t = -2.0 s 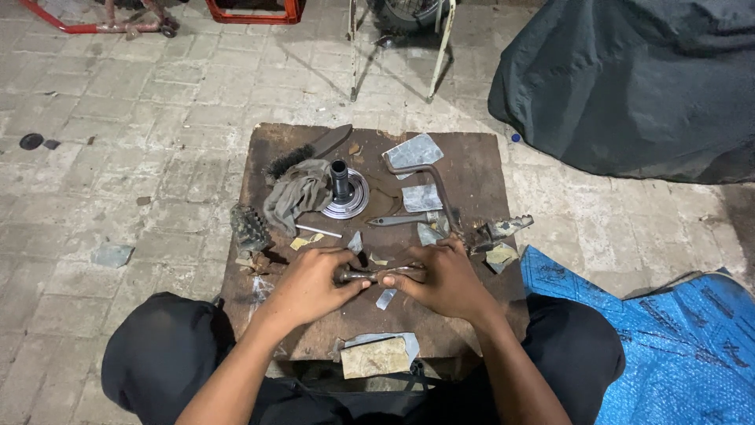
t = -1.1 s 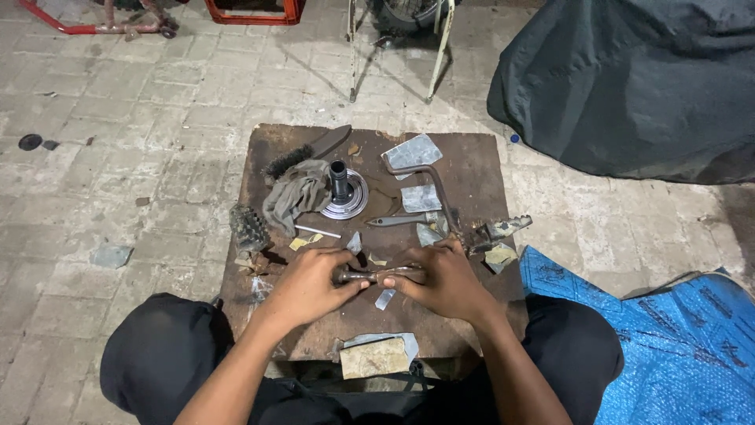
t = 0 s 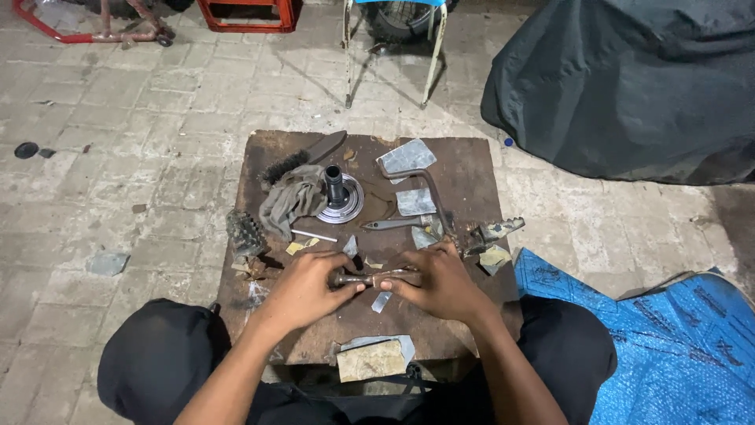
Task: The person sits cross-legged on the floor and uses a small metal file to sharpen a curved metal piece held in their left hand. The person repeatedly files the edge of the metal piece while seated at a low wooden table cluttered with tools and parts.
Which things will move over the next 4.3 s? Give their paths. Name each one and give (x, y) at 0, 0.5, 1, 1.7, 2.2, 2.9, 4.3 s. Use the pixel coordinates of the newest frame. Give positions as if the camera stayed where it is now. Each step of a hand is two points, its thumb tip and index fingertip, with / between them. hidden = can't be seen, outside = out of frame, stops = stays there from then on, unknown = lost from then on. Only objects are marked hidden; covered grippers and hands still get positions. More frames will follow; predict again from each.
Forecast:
right hand: (387, 285)/(395, 276) (392, 284)/(395, 272) (393, 287)/(395, 274) (378, 283)/(380, 262) (381, 284)/(391, 259) (397, 283)/(402, 255) (393, 282)/(398, 281)

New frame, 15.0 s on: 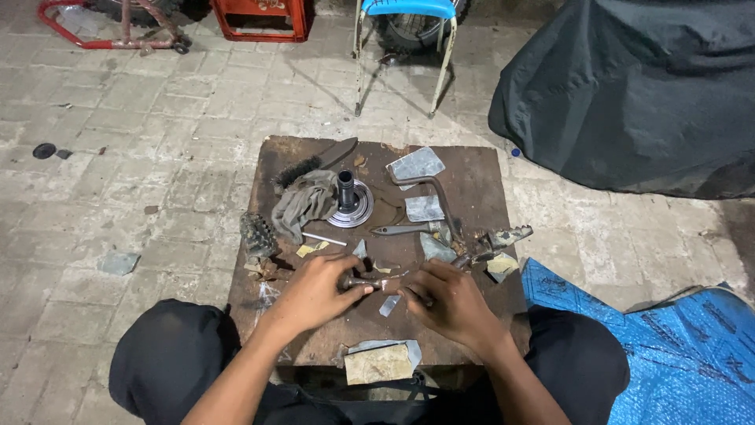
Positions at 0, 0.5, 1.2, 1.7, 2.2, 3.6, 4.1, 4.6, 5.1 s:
left hand: (363, 289)/(359, 265) (363, 291)/(357, 263) (363, 293)/(356, 268) (362, 292)/(357, 271) (379, 292)/(374, 277) (361, 282)/(350, 263) (361, 287)/(353, 260) stops
right hand: (405, 297)/(404, 286) (403, 297)/(415, 289) (410, 292)/(406, 269) (409, 295)/(406, 276) (408, 289)/(410, 280) (401, 288)/(406, 293) (399, 291)/(411, 299) (397, 292)/(405, 296) (405, 291)/(412, 292)

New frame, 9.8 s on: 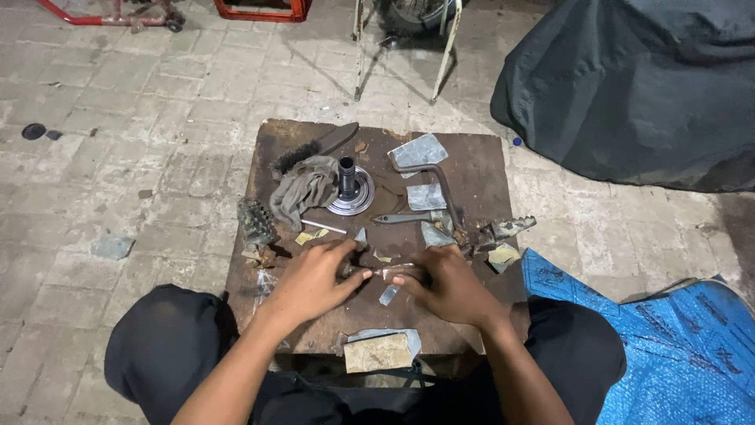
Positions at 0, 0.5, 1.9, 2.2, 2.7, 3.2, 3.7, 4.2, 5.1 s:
right hand: (397, 278)/(421, 288) (400, 284)/(410, 278) (397, 290)/(402, 272) (406, 284)/(406, 278) (391, 287)/(404, 275) (409, 289)/(409, 275) (384, 288)/(407, 272) (390, 288)/(404, 269) (391, 286)/(403, 269)

